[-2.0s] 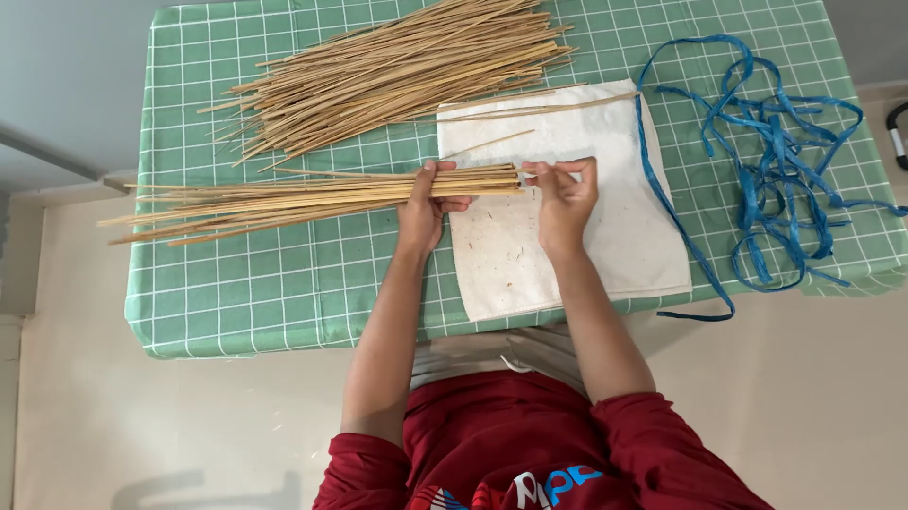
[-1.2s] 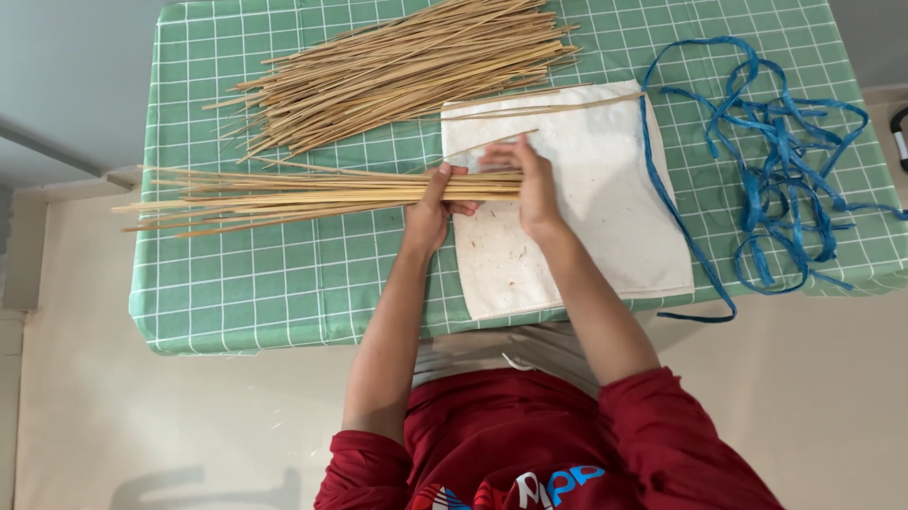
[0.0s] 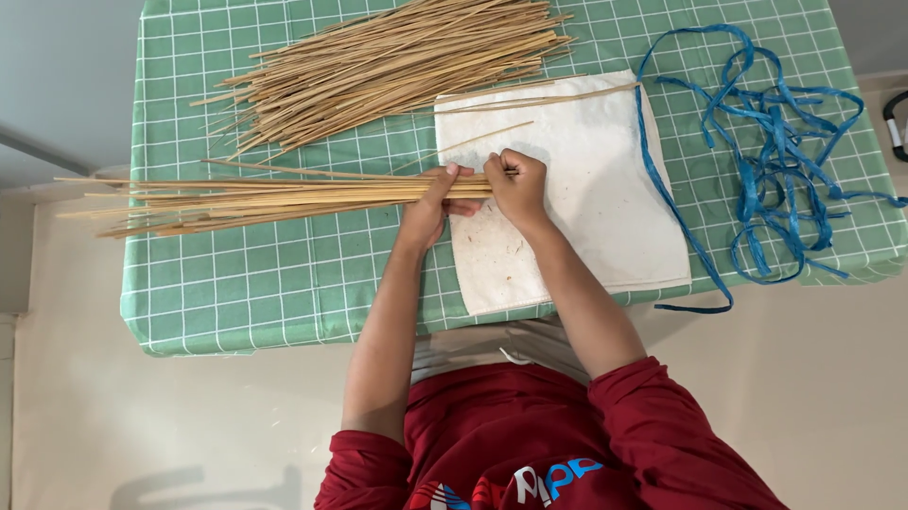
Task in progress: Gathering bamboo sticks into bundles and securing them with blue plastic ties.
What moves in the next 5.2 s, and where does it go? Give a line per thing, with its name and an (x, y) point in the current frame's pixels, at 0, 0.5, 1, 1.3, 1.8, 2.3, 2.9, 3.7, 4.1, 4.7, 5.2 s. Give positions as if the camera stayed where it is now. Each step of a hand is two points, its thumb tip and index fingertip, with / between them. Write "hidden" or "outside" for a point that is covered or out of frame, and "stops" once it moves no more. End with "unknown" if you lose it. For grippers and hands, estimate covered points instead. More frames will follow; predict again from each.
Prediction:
bundle of bamboo sticks: (312, 197) (321, 187) (319, 186) (321, 196) (316, 202) (303, 188) (296, 186) (301, 179) (294, 178) (299, 177) (322, 174)
left hand: (454, 164)/(472, 167) (445, 161)/(461, 175) (446, 161)/(463, 174) (438, 157)/(460, 161) (434, 154)/(455, 152) (449, 164)/(467, 166) (437, 157)/(458, 185) (442, 157)/(460, 179) (439, 156)/(458, 176) stops
right hand: (493, 158)/(499, 184) (504, 142)/(496, 160) (542, 135)/(534, 131) (495, 155)/(490, 145) (501, 148)/(494, 154) (479, 160)/(490, 193) (484, 161)/(494, 196) (486, 160)/(495, 193) (482, 159)/(489, 189) (480, 182)/(482, 155) (710, 139)/(711, 141)

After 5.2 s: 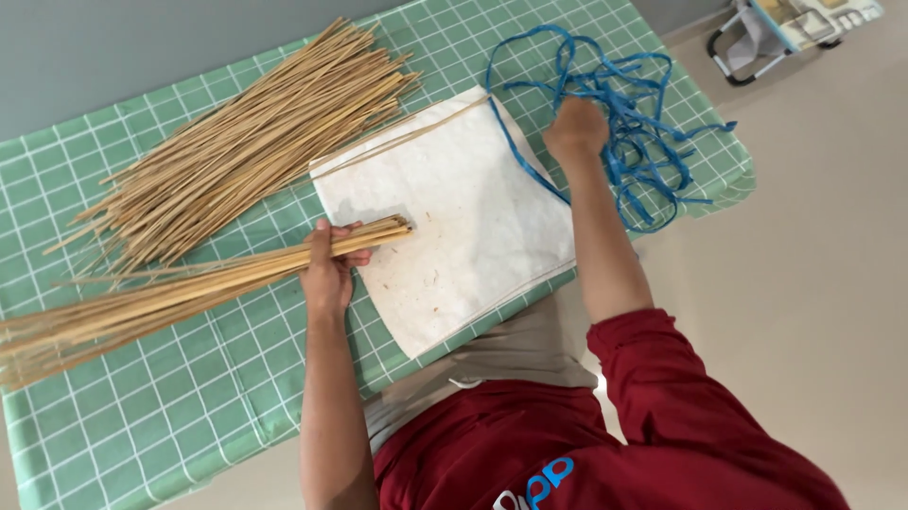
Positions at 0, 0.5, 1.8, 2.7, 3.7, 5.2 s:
bundle of bamboo sticks: (199, 288) (203, 287) (225, 309) (231, 312) (204, 305) (215, 311)
blue plastic tie: (519, 157) (538, 180) (461, 172) (459, 179) (457, 186) (468, 193)
left hand: (324, 223)/(346, 232) (324, 222)/(344, 234) (274, 242)/(325, 225) (262, 249)/(311, 234) (285, 238)/(334, 233) (265, 243)/(321, 227)
right hand: (561, 129)/(562, 130) (453, 83)/(429, 60) (373, 246)/(390, 231) (355, 219)/(358, 206) (341, 258)/(339, 265) (360, 256)/(353, 254)

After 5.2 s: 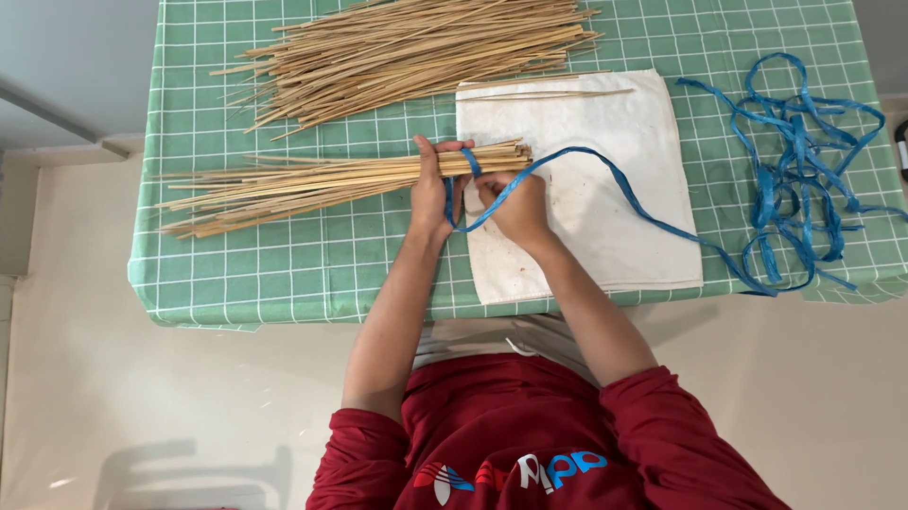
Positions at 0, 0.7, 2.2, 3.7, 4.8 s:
blue plastic tie: (613, 169) (615, 172) (619, 176) (490, 252) (478, 229)
right hand: (478, 187)/(474, 182) (473, 170)/(471, 179) (474, 139)/(477, 145) (473, 191)/(470, 196) (489, 248)/(484, 236)

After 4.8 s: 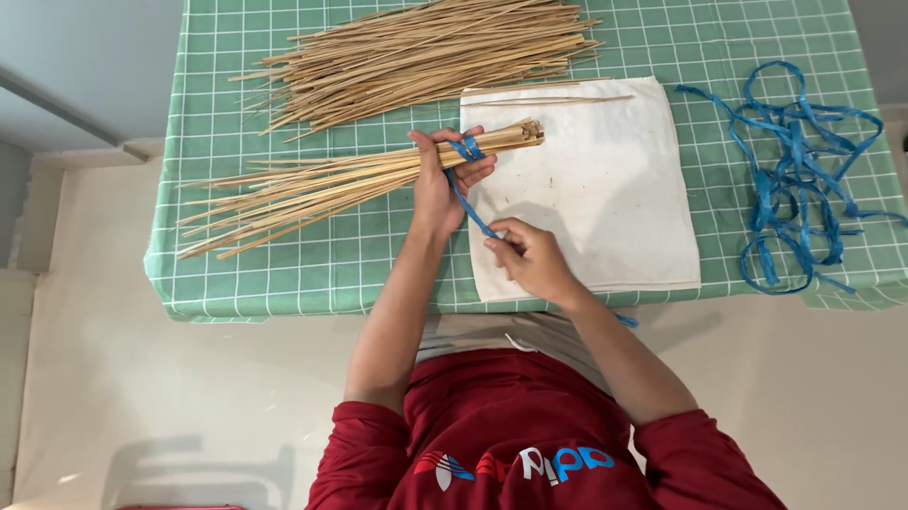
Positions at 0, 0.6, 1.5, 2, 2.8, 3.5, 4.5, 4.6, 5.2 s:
bundle of bamboo sticks: (366, 178) (363, 164) (363, 176) (343, 186) (402, 177) (381, 152) (354, 128) (392, 143) (339, 165)
blue plastic tie: (480, 224) (555, 148) (534, 175) (535, 172) (550, 184) (555, 208) (554, 183) (560, 194) (527, 150)
left hand: (409, 134)/(457, 139) (467, 151)/(509, 177) (482, 133)/(524, 145) (506, 142)/(531, 161) (492, 153)/(525, 163) (542, 177)/(551, 203) (521, 143)/(534, 165) (523, 155)/(543, 185) (487, 128)/(510, 148)
right hand: (490, 242)/(486, 231) (581, 126)/(581, 120) (539, 207)/(534, 207) (534, 193)/(545, 196) (552, 177)/(552, 180) (551, 140)/(562, 154) (572, 163)/(582, 172) (567, 139)/(592, 142) (534, 226)/(528, 223)

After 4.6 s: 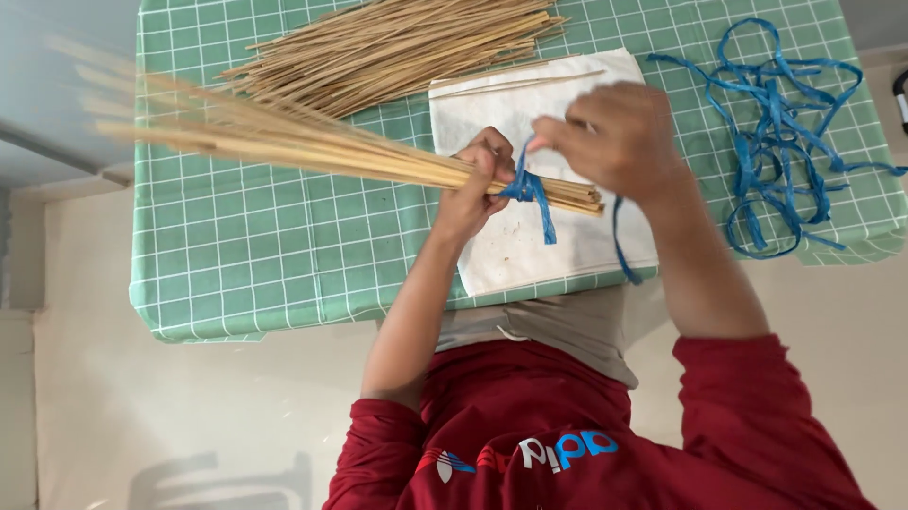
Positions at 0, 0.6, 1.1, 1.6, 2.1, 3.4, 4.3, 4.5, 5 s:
bundle of bamboo sticks: (348, 152) (297, 179) (307, 149) (285, 157) (344, 158) (320, 139) (291, 135) (335, 103) (363, 122)
blue plastic tie: (525, 186) (488, 144) (507, 192) (491, 140) (504, 153) (495, 182) (498, 184) (510, 177) (520, 177)
left hand: (483, 150)/(509, 178) (444, 125)/(473, 142) (467, 163)/(495, 185) (444, 117)/(470, 139) (441, 128)/(481, 150) (455, 140)/(481, 171) (484, 142)/(486, 172) (491, 131)/(489, 158) (476, 147)/(475, 145)
right hand: (525, 129)/(551, 129) (504, 220)/(498, 218) (509, 146)/(502, 145) (511, 210)/(507, 206) (519, 168)/(523, 152) (503, 146)/(493, 150) (516, 159)/(516, 174) (509, 152)/(507, 155) (522, 146)/(520, 154)

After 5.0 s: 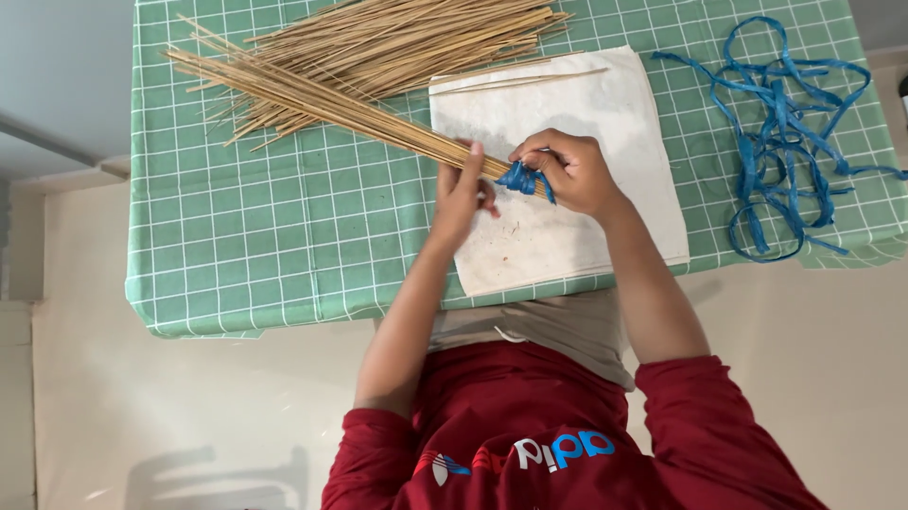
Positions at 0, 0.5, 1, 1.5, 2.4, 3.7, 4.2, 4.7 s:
bundle of bamboo sticks: (362, 120) (367, 162) (376, 175) (372, 168) (370, 172) stops
blue plastic tie: (521, 178) (513, 196) (502, 207) (495, 205) (492, 203) stops
left hand: (476, 147)/(476, 145) (497, 191)/(495, 175) (490, 202)/(489, 199) (483, 199)/(484, 195) (488, 193)/(489, 196) (482, 195)/(483, 212) stops
right hand: (523, 147)/(520, 154) (501, 176)/(501, 176) (495, 187)/(510, 173) (529, 216)/(505, 204) (493, 199)/(500, 187) (493, 219)/(493, 201) (493, 199)/(488, 195) (494, 197)/(481, 193)

